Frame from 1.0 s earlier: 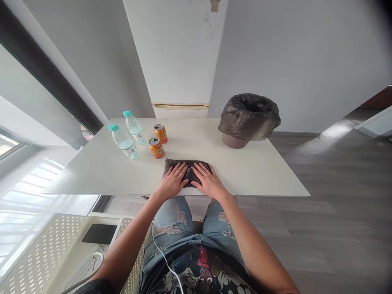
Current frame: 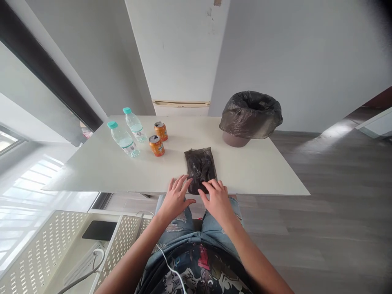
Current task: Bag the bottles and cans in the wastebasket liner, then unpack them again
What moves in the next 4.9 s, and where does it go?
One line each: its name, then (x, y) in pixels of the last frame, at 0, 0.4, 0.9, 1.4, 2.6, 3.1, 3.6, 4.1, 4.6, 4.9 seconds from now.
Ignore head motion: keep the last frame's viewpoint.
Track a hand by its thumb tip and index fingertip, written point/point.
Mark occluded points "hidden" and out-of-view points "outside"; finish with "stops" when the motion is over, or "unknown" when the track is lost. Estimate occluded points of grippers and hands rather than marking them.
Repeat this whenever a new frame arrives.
spare black plastic bag: (200, 169) (198, 177) (201, 172) (200, 169) (200, 164) (200, 165) (200, 165) (201, 165) (241, 168) (269, 172)
left hand: (194, 198)/(194, 180) (187, 193)/(197, 190) (189, 184)/(192, 184) (193, 166)/(192, 161) (192, 163)/(193, 154) (177, 164)/(181, 161) stops
right hand: (201, 188)/(203, 183) (218, 194)/(205, 180) (210, 185)/(207, 186) (205, 164)/(204, 161) (195, 174)/(195, 161) (187, 164)/(188, 157) (184, 165)/(187, 155) (185, 164)/(189, 154) (226, 162)/(229, 154) (251, 166)/(254, 158)

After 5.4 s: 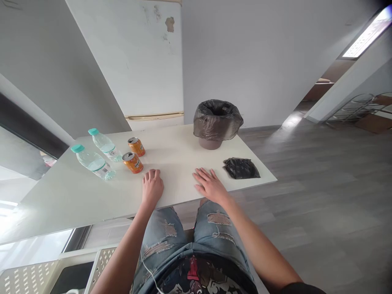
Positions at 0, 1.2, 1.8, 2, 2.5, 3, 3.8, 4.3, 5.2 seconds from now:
mauve wastebasket: (213, 134) (213, 134) (213, 134) (213, 134) (212, 135) (188, 152) (171, 156) stops
black wastebasket liner: (217, 120) (217, 120) (217, 120) (217, 120) (213, 121) (189, 134) (171, 144) stops
clear bottle with teal cap: (94, 163) (94, 163) (94, 163) (94, 163) (94, 163) (94, 163) (94, 163) (94, 163) (158, 125)
left hand: (158, 179)/(161, 173) (158, 179)/(160, 174) (157, 180)/(160, 175) (157, 180)/(160, 175) (157, 180)/(160, 176) (158, 180)/(161, 176) (158, 180)/(160, 176) (105, 166)/(94, 164) (146, 109)/(135, 92)
right hand: (199, 182)/(195, 171) (196, 186)/(192, 174) (196, 186)/(192, 175) (197, 184)/(193, 176) (216, 123)/(217, 117) (185, 141)/(183, 141) (207, 165)/(206, 169) (203, 170)/(204, 174) (203, 171)/(202, 175)

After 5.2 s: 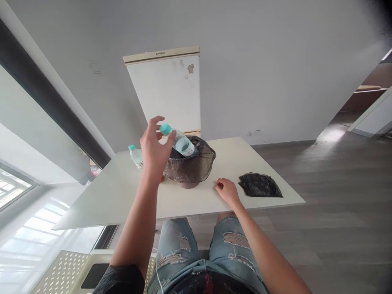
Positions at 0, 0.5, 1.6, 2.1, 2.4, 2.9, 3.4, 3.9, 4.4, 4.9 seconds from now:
clear bottle with teal cap: (180, 142) hidden (174, 157) stops
clear bottle with teal cap: (137, 158) (137, 158) (134, 140) (188, 144) hidden hidden hidden hidden hidden hidden
orange soda can: (162, 178) (162, 178) (162, 178) (162, 178) (162, 178) (158, 172) (166, 136) hidden hidden hidden
orange soda can: (159, 161) (159, 161) (159, 161) (159, 161) (159, 161) (159, 161) (159, 161) (159, 160) (160, 160) (144, 134)
left hand: (172, 132)/(166, 121) (190, 152)/(185, 160) (123, 135)/(116, 129) (185, 136)/(185, 129) (186, 144)/(188, 146) (160, 172)/(157, 165) (168, 139)/(159, 125) (172, 139)/(170, 138) (161, 159)/(153, 151) (149, 136)/(135, 127)

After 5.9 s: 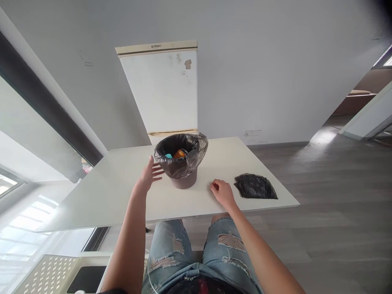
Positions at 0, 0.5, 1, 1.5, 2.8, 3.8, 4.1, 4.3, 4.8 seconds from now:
black wastebasket liner: (181, 155) (176, 152) (171, 145) (172, 143) (173, 144) (176, 146) (178, 147) (178, 149) (177, 152)
left hand: (155, 155)/(160, 162) (151, 152)/(151, 156) (121, 139)/(123, 143) (153, 139)/(152, 137) (161, 128)/(163, 136) (170, 137)/(175, 133) (179, 140)/(180, 139) (183, 141)/(184, 140) (176, 142)/(178, 150)
right hand: (211, 184)/(213, 190) (216, 147)/(211, 154) (218, 129)/(224, 139) (208, 122)/(210, 128) (196, 122)/(198, 130) (177, 146)/(180, 139) (183, 139)/(190, 135) (179, 144)/(182, 137) (187, 142)/(189, 144)

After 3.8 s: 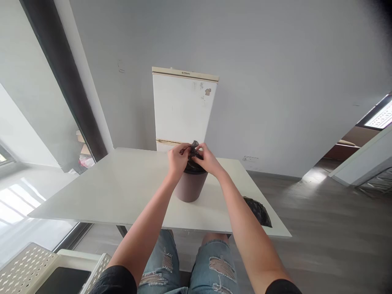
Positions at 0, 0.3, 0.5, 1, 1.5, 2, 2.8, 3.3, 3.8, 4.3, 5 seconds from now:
spare black plastic bag: (258, 212) (258, 212) (258, 212) (258, 212) (258, 212) (258, 212) (258, 212) (258, 212) (258, 212) (262, 216) (279, 227)
black wastebasket liner: (194, 158) (196, 159) (195, 161) (194, 164) (191, 165) (190, 162) (197, 146) (251, 176) (249, 190) (247, 201) (247, 201)
left hand: (189, 149)/(193, 147) (197, 153)/(197, 152) (200, 155)/(200, 154) (193, 155)/(193, 162) (194, 152)/(192, 158) (178, 152)/(179, 149) (160, 191)/(163, 189) stops
right hand: (193, 158)/(196, 153) (199, 153)/(205, 151) (194, 157)/(198, 151) (203, 157)/(205, 159) (197, 156)/(196, 160) (203, 162)/(202, 159) (209, 125)/(206, 125) (279, 165)/(282, 167) unknown

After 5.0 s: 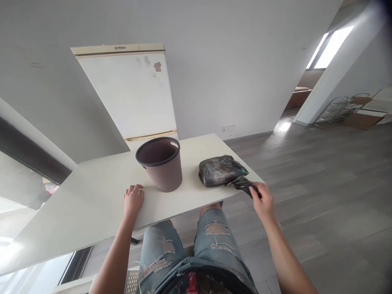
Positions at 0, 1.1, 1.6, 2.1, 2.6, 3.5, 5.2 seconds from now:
spare black plastic bag: (245, 185) (185, 211) (176, 242) (183, 227) (194, 242) (183, 234) (156, 169)
left hand: (140, 192)/(142, 189) (158, 197)/(163, 195) (176, 207)/(180, 211) (150, 197)/(153, 189) (167, 207)/(175, 204) (184, 213)/(184, 209) (187, 264)/(207, 266)
right hand: (249, 187)/(248, 186) (217, 196)/(211, 194) (198, 224)/(191, 227) (219, 198)/(215, 203) (222, 200)/(224, 206) (189, 249)/(186, 254) unknown

